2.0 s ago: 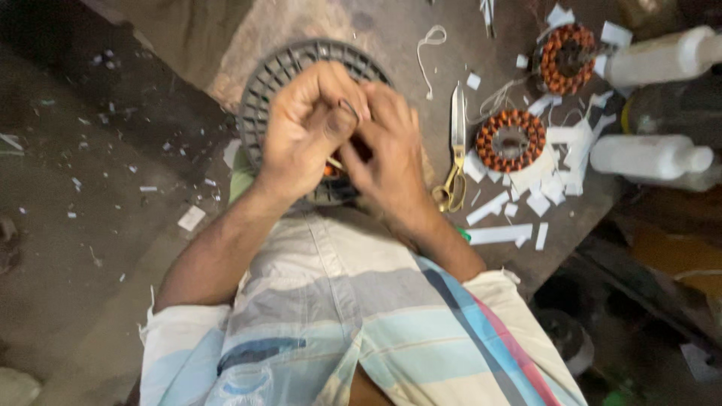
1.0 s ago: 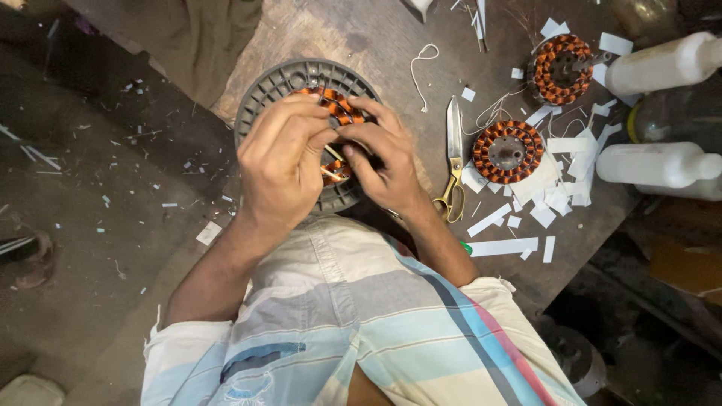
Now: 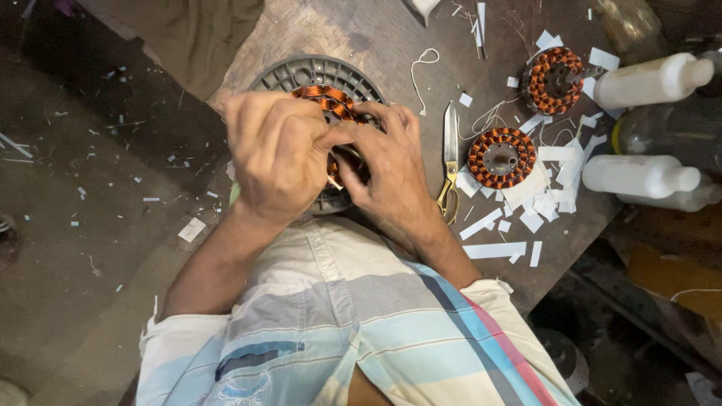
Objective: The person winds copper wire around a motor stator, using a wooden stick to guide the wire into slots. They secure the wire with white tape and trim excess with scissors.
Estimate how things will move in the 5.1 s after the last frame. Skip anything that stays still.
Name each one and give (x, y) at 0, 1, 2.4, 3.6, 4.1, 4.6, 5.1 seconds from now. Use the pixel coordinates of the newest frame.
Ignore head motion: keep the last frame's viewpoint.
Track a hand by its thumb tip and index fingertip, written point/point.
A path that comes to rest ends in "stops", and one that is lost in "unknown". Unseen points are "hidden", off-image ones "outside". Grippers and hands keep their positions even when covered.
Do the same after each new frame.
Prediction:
large copper-wound stator with shaft and lead wires: (329, 118) (331, 163) (305, 113) (357, 117) (354, 123) (336, 118) (343, 120)
white string piece: (415, 72) (415, 72) (415, 72) (415, 72) (415, 72) (446, 99) (389, 129)
left hand: (345, 119)/(325, 122) (333, 123)/(329, 113) (352, 158)/(350, 151) (378, 115)/(352, 109) (372, 170)/(337, 72) (346, 127)/(345, 96) (348, 141)/(356, 114)
right hand: (342, 161)/(334, 135) (340, 143)/(341, 128) (345, 163)/(348, 134) (338, 167)/(351, 139) (444, 89)/(449, 80) (450, 93)/(446, 85) (400, 123)/(399, 126)

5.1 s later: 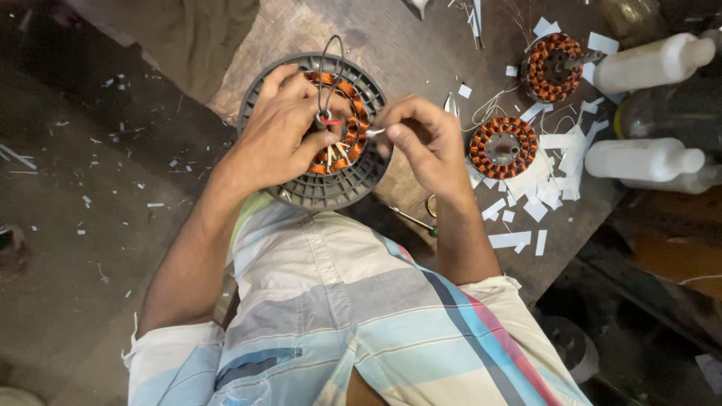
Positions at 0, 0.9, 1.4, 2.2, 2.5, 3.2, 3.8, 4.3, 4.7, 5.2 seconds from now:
large copper-wound stator with shaft and lead wires: (329, 124) (318, 124) (318, 124) (314, 117) (307, 115) (311, 112) (321, 102) (328, 103) (315, 113) (313, 108)
white string piece: (375, 132) (355, 192) (347, 194) hidden hidden hidden hidden (371, 111) stops
green-handled screwdriver: (426, 227) (426, 227) (426, 227) (426, 227) (426, 227) (426, 227) (426, 227) (469, 187) (508, 150) (415, 127)
left hand: (335, 144)/(342, 117) (350, 191)/(344, 186) (362, 202)/(333, 193) (345, 191)/(314, 148) (341, 184)/(318, 150) (338, 180)/(322, 149) (325, 157)/(329, 143) (346, 167)/(334, 141) (337, 180)/(323, 152) (335, 175)/(325, 151)
right hand: (385, 125)/(385, 129) (362, 195)/(363, 191) (356, 200)/(356, 190) (365, 137)/(353, 126) (354, 149)/(337, 129) (351, 137)/(346, 125) (366, 152)/(364, 126) (431, 212)/(431, 202) (467, 179)/(454, 161) (388, 137)/(387, 138)

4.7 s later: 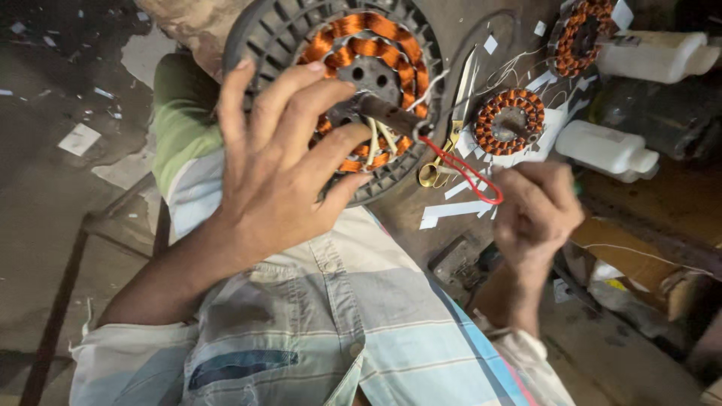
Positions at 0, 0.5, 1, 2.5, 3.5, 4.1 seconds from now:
large copper-wound stator with shaft and lead wires: (363, 90) (362, 80) (351, 81) (360, 85) (357, 96) (368, 102)
green-handled screwdriver: (575, 186) (571, 202) (596, 185) (587, 206) (518, 197) (415, 179)
left hand: (364, 179)/(355, 141) (361, 172)/(356, 140) (348, 156)/(355, 134) (369, 163)/(361, 133) (362, 163)/(357, 133) (341, 132)/(358, 112)
right hand: (503, 193)/(498, 171) (470, 159)/(468, 162) (460, 150)/(471, 159) (478, 174)/(476, 163) (458, 193)/(437, 159) (425, 144)/(429, 136)

